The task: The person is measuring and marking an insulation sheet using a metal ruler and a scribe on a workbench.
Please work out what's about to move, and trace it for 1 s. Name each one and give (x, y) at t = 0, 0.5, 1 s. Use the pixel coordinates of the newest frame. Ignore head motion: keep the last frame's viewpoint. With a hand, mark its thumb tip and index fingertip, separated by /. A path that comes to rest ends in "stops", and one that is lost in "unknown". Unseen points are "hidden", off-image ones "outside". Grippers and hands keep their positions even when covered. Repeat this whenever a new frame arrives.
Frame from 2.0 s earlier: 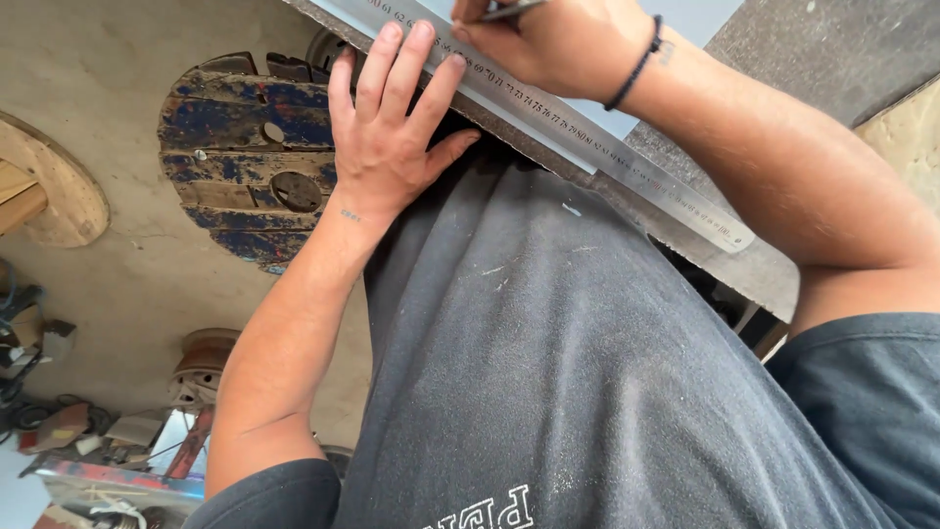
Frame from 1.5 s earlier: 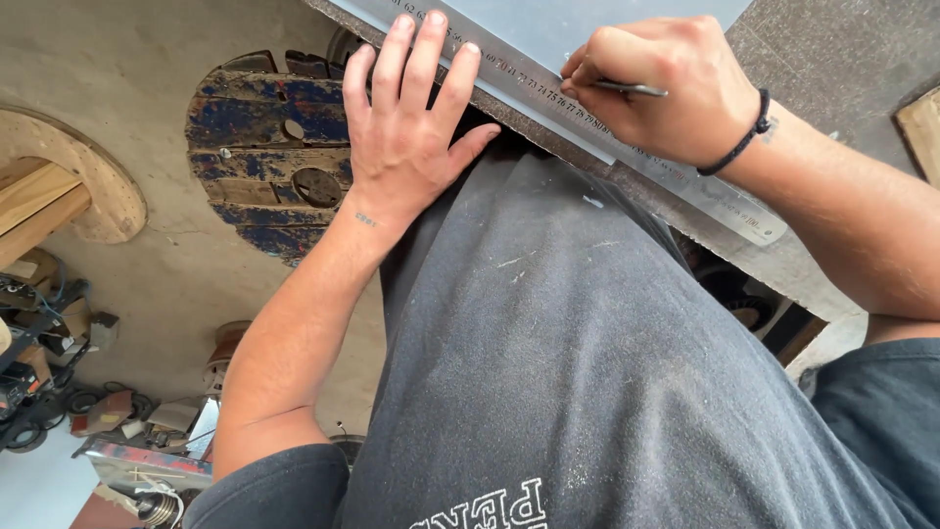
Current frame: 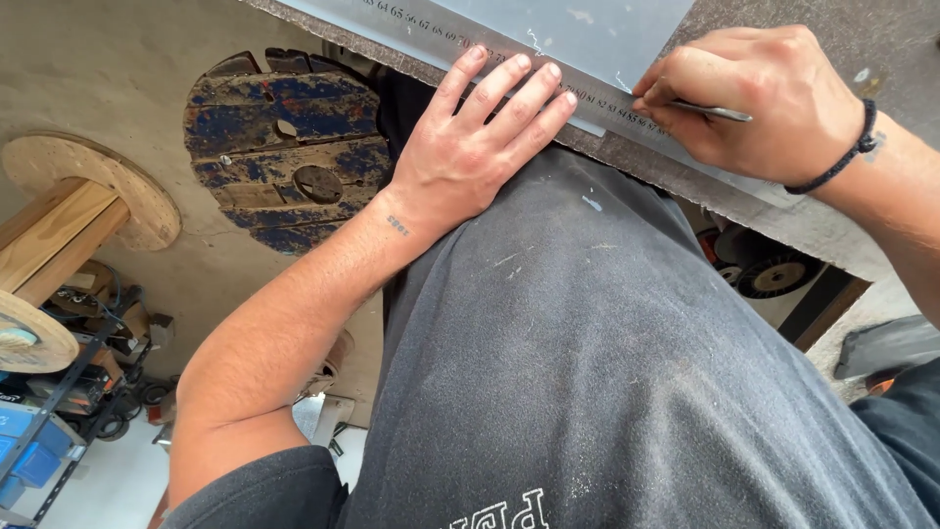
long steel ruler: (507, 71) (527, 79) (535, 88)
thin metal scribe: (698, 107) (575, 22) (547, 6)
left hand: (537, 129)/(572, 99) (535, 123)/(558, 102) (502, 128)/(528, 97)
right hand: (644, 99)/(650, 103) (563, 52)/(559, 44) (491, 24)/(498, 29)

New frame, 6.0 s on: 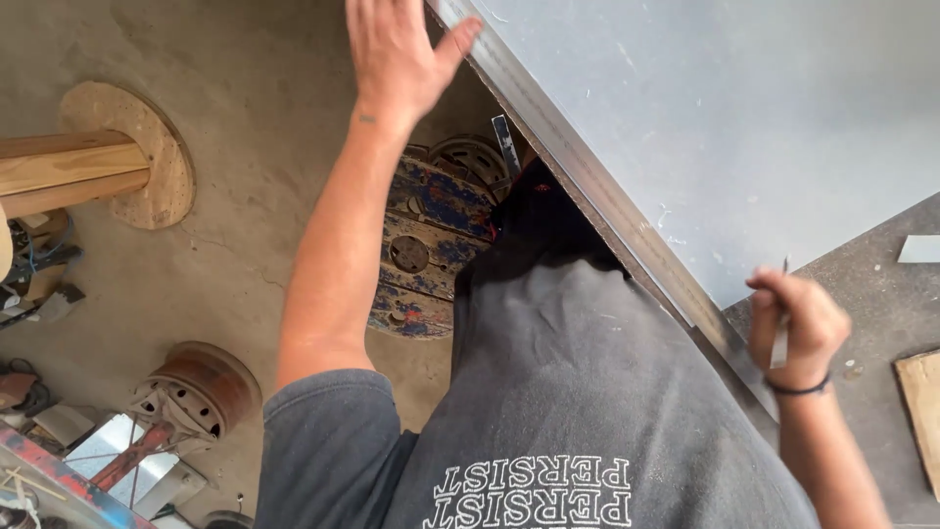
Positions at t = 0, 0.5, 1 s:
long steel ruler: (566, 150) (619, 151) (659, 102)
thin metal scribe: (781, 320) (762, 298) (788, 231)
right hand: (767, 288)/(757, 279) (726, 291)/(739, 282) (759, 215)/(769, 204)

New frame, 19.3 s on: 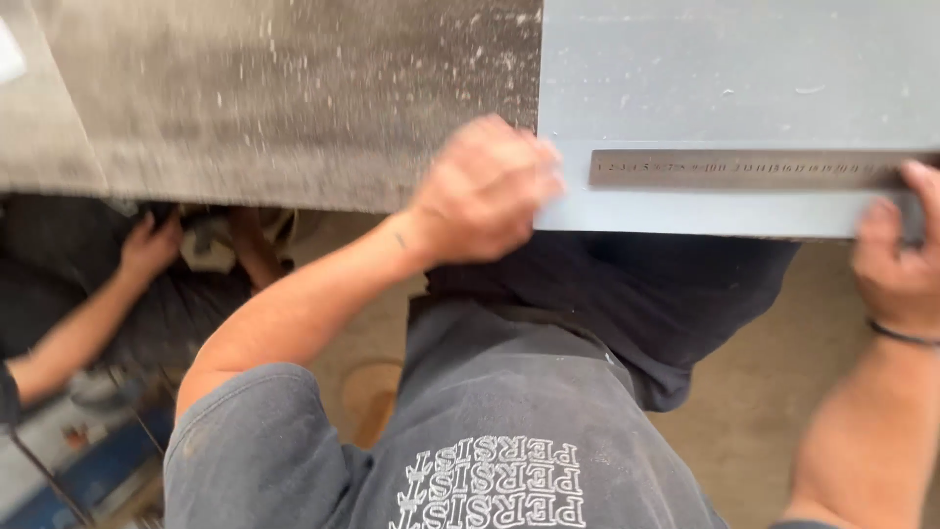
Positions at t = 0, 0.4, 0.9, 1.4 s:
long steel ruler: hidden (701, 154) (677, 142) (688, 158)
thin metal scribe: hidden (866, 184) (842, 204) (821, 222)
left hand: (539, 168)/(543, 155) (552, 217)/(595, 220) (553, 210)/(565, 202) (553, 217)/(568, 212)

